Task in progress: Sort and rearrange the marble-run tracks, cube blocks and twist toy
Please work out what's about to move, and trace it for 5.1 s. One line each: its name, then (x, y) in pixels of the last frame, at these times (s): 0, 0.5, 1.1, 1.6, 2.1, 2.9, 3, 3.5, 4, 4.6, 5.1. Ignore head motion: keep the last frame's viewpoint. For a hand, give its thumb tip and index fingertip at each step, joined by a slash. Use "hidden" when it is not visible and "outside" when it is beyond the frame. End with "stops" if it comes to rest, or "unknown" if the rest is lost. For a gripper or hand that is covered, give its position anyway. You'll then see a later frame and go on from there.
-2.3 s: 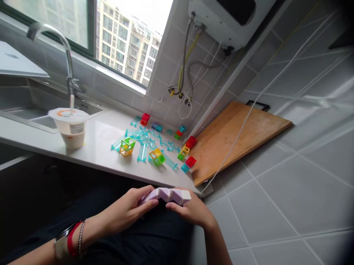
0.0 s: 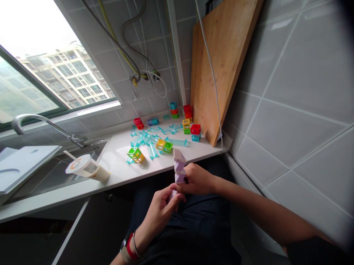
lilac and white snake twist toy: (179, 175) (182, 168) (185, 180) (180, 179) (179, 172) (188, 170) (188, 168) (182, 168) (183, 180) (185, 178) (185, 171)
left hand: (182, 194)/(183, 201) (178, 188)/(181, 184) (178, 187)/(178, 184) (183, 192)/(184, 199) (180, 194)/(183, 196) (185, 186)/(185, 190) (183, 185)/(185, 191) (183, 192)/(183, 194) (183, 189)/(187, 195) (185, 191)/(190, 194) (186, 186)/(185, 191)
right hand: (172, 190)/(186, 190) (173, 169)/(181, 181) (167, 188)/(184, 186) (174, 193)/(189, 188) (175, 186)/(174, 184) (172, 177)/(173, 178) (172, 174)/(177, 177) (171, 176)/(181, 187) (177, 171)/(162, 184) (177, 176)/(168, 190) (171, 176)/(174, 183)

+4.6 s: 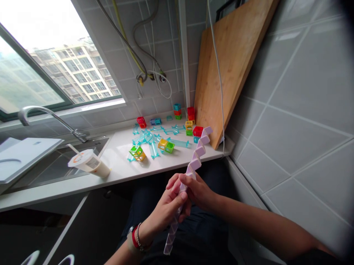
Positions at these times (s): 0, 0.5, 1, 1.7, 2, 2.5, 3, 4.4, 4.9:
lilac and white snake twist toy: (187, 178) (187, 171) (190, 163) (197, 170) (204, 160) (195, 162) (193, 170) (179, 173) (182, 172)
left hand: (187, 191)/(191, 194) (188, 186)/(186, 192) (185, 191)/(187, 189) (187, 189)/(187, 206) (186, 186)/(188, 191) (189, 198)/(188, 197) (188, 195)/(195, 203) (184, 189)/(181, 195) (183, 194)/(182, 195)
right hand: (180, 176)/(169, 189) (174, 175)/(176, 182) (178, 173)/(188, 183) (175, 188)/(172, 189) (177, 174)/(177, 177) (181, 173)/(191, 183) (181, 186)/(176, 187) (174, 172)/(187, 185) (182, 160)/(176, 172)

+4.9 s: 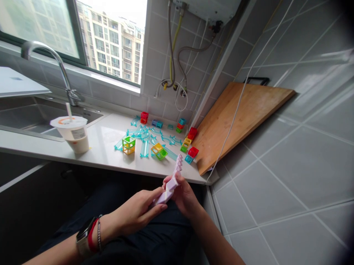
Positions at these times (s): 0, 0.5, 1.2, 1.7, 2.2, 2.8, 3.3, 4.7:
lilac and white snake twist toy: (172, 184) (183, 177) (187, 184) (182, 195) (190, 182) (189, 175) (189, 171) (219, 194)
left hand: (166, 207)/(163, 207) (170, 211)/(167, 215) (157, 208)/(165, 221) (149, 219)/(159, 236) (157, 207)/(164, 219) (167, 210)/(163, 208) (164, 206)/(164, 204) (172, 203)/(163, 205)
right hand: (177, 173)/(165, 182) (180, 182)/(176, 182) (179, 192)/(177, 189) (186, 206)/(175, 199) (177, 195)/(175, 191) (166, 189)/(172, 188) (167, 191)/(169, 193) (171, 190)/(172, 192)

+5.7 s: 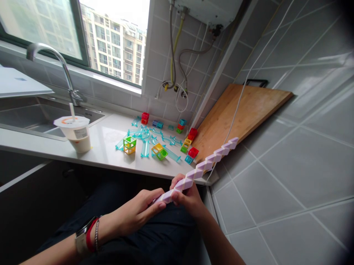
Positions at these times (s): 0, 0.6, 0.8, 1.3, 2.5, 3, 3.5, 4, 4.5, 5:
lilac and white snake twist toy: (196, 172) (211, 176) (228, 201) (213, 175) (217, 169) (208, 162) (205, 152) (197, 157) (191, 167) (178, 174)
left hand: (167, 204)/(159, 211) (166, 194)/(157, 204) (165, 195)/(158, 202) (169, 216)/(159, 208) (171, 190)/(164, 200) (166, 197)/(161, 203) (167, 198)/(161, 206) (169, 203)/(166, 200) (160, 214)/(160, 213) (135, 196)/(132, 204)
right hand: (171, 194)/(172, 190) (164, 189)/(173, 190) (164, 189)/(173, 194) (161, 196)/(173, 199) (173, 182)/(172, 183) (164, 186)/(167, 189) (162, 188)/(175, 197) (163, 186)/(174, 195) (188, 171)/(181, 163) (202, 163)/(192, 162)

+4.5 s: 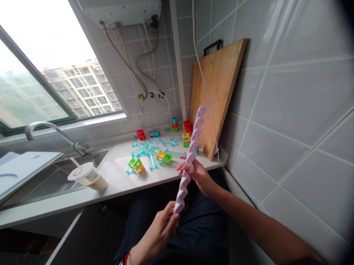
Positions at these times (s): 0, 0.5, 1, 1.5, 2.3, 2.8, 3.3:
lilac and white snake twist toy: (190, 160) (180, 172) (184, 174) (121, 115) hidden hidden (119, 155)
left hand: (179, 214)/(182, 212) (153, 208)/(156, 215) (182, 204)/(175, 205) (122, 130)/(120, 139) unknown
right hand: (183, 167)/(179, 161) (194, 153)/(188, 155) (192, 154)/(191, 158) (190, 158)/(187, 154) (200, 148)/(201, 171) (201, 154)/(200, 164) (194, 158)/(195, 173)

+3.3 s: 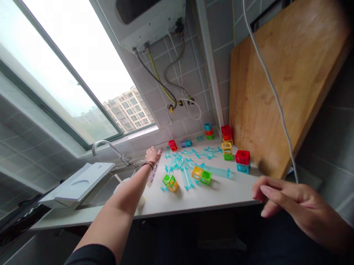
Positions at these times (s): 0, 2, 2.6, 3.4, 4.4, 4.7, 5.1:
yellow cube block: (197, 174) (197, 174) (196, 173) (194, 172) (194, 176) (196, 177) (200, 183)
green cube block: (206, 177) (206, 177) (206, 178) (205, 169) (206, 176) (208, 177) (223, 168)
right hand: (261, 192)/(264, 218) (175, 239)/(177, 254) (203, 178)/(198, 174) (200, 176)/(199, 161) (201, 176)/(199, 163) (204, 180)/(200, 164) (215, 170)/(216, 159)

